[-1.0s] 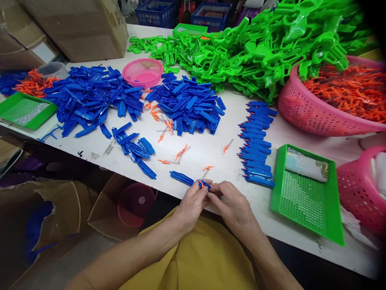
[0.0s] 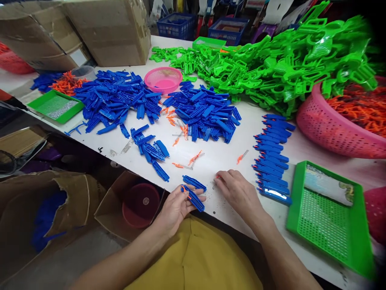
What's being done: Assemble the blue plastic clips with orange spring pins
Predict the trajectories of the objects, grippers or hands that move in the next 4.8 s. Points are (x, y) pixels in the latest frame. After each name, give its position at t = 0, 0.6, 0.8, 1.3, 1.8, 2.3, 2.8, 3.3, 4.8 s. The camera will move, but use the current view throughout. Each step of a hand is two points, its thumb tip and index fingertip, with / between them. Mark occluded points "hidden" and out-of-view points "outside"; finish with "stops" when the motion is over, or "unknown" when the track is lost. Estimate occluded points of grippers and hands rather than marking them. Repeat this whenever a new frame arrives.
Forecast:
blue clip shell: (194, 199) (185, 195) (197, 199) (202, 191) (211, 195) (217, 192) (222, 195) (222, 195) (254, 200)
orange spring pin: (188, 194) (179, 190) (191, 194) (196, 188) (204, 190) (209, 188) hidden hidden hidden
blue clip cover: hidden hidden hidden (232, 147) (234, 187) (236, 189) (223, 193) (223, 193) (255, 199)
orange spring pin: (218, 170) (213, 163) (218, 165) stops
left hand: (192, 190)/(193, 189) (183, 187)/(185, 186) (196, 190)/(198, 190) (200, 185)/(202, 185) (208, 187)/(209, 186) (202, 175)/(216, 180) (207, 178)/(222, 183) (223, 189)/(226, 184) (212, 204)/(215, 193)
right hand: (218, 178)/(218, 177) (212, 172)/(209, 168) (225, 147)/(223, 140) (228, 161)/(224, 158) (246, 198)/(238, 197) (233, 191)/(233, 186) (223, 198)/(220, 187) (223, 199)/(221, 186) (255, 208)/(254, 200)

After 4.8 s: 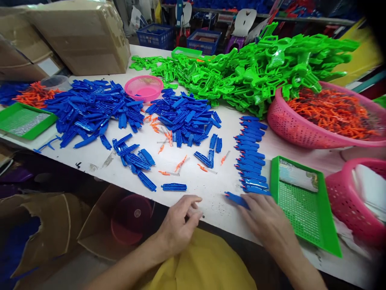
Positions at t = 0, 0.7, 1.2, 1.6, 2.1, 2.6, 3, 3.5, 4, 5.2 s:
blue clip shell: (238, 200) (254, 200) stops
blue clip cover: (238, 199) (254, 199) stops
blue clip shell: (174, 187) (175, 191) (179, 191) (182, 189) (183, 191) (185, 189) (184, 189) (184, 189) (186, 194) (184, 196)
orange spring pin: (204, 168) (202, 171) (201, 175) (191, 186) (188, 187) (189, 187) (189, 188) (188, 188) (183, 189) (180, 192)
blue clip cover: (202, 159) (202, 159) (202, 159) (202, 159) (202, 159) (202, 159) (202, 159) (202, 159) (202, 159) (201, 186)
left hand: (198, 210)/(201, 198) (177, 195)/(178, 184) (175, 193)/(179, 191) (185, 183)/(188, 183) (180, 177)/(190, 183) (178, 178)/(194, 181) (179, 177)/(194, 179) (187, 183)/(193, 178) (184, 184)/(190, 182) (175, 183)/(184, 182)
right hand: (239, 207)/(238, 200) (205, 172)/(205, 174) (206, 176)/(206, 178) (194, 191)/(193, 191) (194, 194)/(194, 195) (193, 192)/(192, 193) (193, 193)/(192, 194) (194, 194)/(190, 191) (202, 180)/(197, 175) (200, 191)/(201, 188)

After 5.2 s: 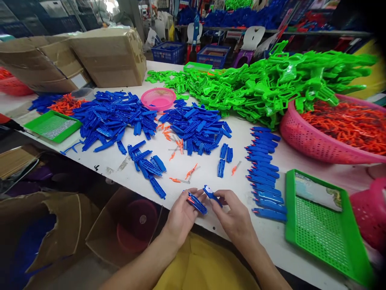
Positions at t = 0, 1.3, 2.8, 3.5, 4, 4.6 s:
blue clip shell: (197, 204) (195, 202) (212, 201) (269, 221) (271, 223) (274, 226)
blue clip cover: (212, 196) (201, 202) (211, 200) (267, 220) (270, 222) (274, 226)
blue clip shell: (157, 188) (157, 188) (157, 188) (159, 189) (164, 193) (198, 202)
blue clip cover: (221, 168) (221, 168) (221, 168) (221, 168) (221, 168) (215, 174)
left hand: (186, 190)/(195, 190) (205, 195)/(207, 192) (207, 200)/(205, 204) (151, 185)/(160, 177) (152, 189)/(163, 187) (186, 202)/(198, 197)
right hand: (212, 200)/(212, 198) (207, 208)/(204, 203) (214, 211)/(213, 207) (277, 219)/(274, 219) (253, 210)/(252, 208) (222, 179)/(221, 176)

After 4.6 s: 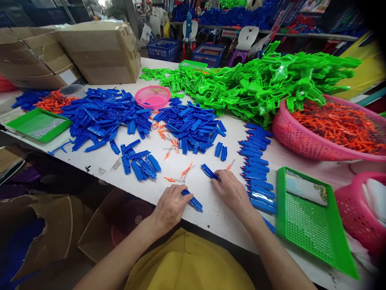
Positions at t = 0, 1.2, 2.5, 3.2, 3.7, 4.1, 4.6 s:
blue clip shell: (193, 201) (192, 203) (195, 196) (199, 206) (200, 206) (203, 205) (200, 201)
orange spring pin: (230, 166) (214, 197) (214, 198) (207, 203) (207, 201) (207, 197) (200, 198)
left hand: (182, 201)/(193, 196) (187, 208)/(189, 200) (199, 200)/(200, 195) (209, 196)/(204, 197) (209, 194)/(205, 198) (193, 185)/(205, 190) (192, 186)/(206, 190)
right hand: (217, 177)/(216, 174) (225, 199)/(221, 194) (220, 204)/(219, 205) (211, 207)/(210, 207) (212, 206)/(211, 205) (212, 205)/(211, 206) (205, 204)/(203, 204)

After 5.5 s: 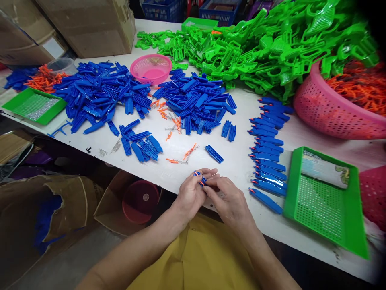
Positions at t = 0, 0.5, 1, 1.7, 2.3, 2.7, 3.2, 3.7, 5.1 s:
blue clip shell: (201, 180) (195, 181) (195, 182) (197, 183) (197, 182) (198, 183) (207, 187) (226, 205) (266, 201)
orange spring pin: (200, 176) (191, 177) (190, 177) hidden hidden hidden hidden hidden hidden
blue clip cover: (214, 154) (214, 153) (215, 166) (197, 180) (197, 181) (197, 181) (206, 185) (226, 203) (266, 200)
left hand: (205, 175)/(208, 172) (195, 172)/(197, 168) (191, 171)/(196, 167) (180, 164)/(197, 166) (187, 166)/(199, 168) (201, 181)/(203, 168) (203, 185)/(201, 184) (219, 202)/(217, 192) (151, 160)/(159, 158)
right hand: (208, 186)/(204, 186) (216, 169)/(211, 163) (218, 170)/(219, 165) (198, 186)/(198, 180) (197, 185)/(197, 179) (201, 189)/(199, 184) (212, 191)/(210, 191) (230, 210)/(227, 199) (182, 170)/(180, 168)

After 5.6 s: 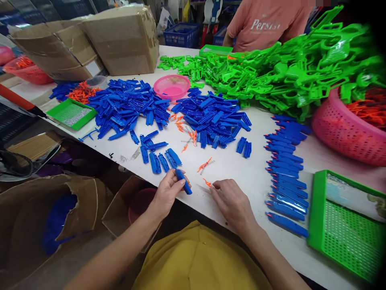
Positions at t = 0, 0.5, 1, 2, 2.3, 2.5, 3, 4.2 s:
blue clip shell: (183, 181) (207, 198) (211, 201) (212, 192) (210, 192) (202, 197) (201, 198) (213, 199)
orange spring pin: (209, 184) (220, 196) (223, 193) (212, 193) (208, 189) (198, 192) (196, 193) (209, 195)
blue clip cover: (247, 149) (247, 149) (247, 149) (247, 149) (247, 149) (247, 149) (243, 159) (236, 191)
left hand: (186, 179)/(184, 175) (222, 190)/(216, 193) (218, 185)/(220, 191) (210, 181)/(221, 187) (216, 189)/(219, 187) (203, 186)/(206, 184) (199, 187)/(205, 185) (201, 180)/(216, 184)
right hand: (214, 190)/(213, 189) (224, 201)/(223, 200) (230, 200)/(228, 200) (216, 199)/(214, 200) (216, 201)/(215, 202) (216, 185)/(211, 184) (249, 169)/(240, 162) (233, 194)/(232, 189)

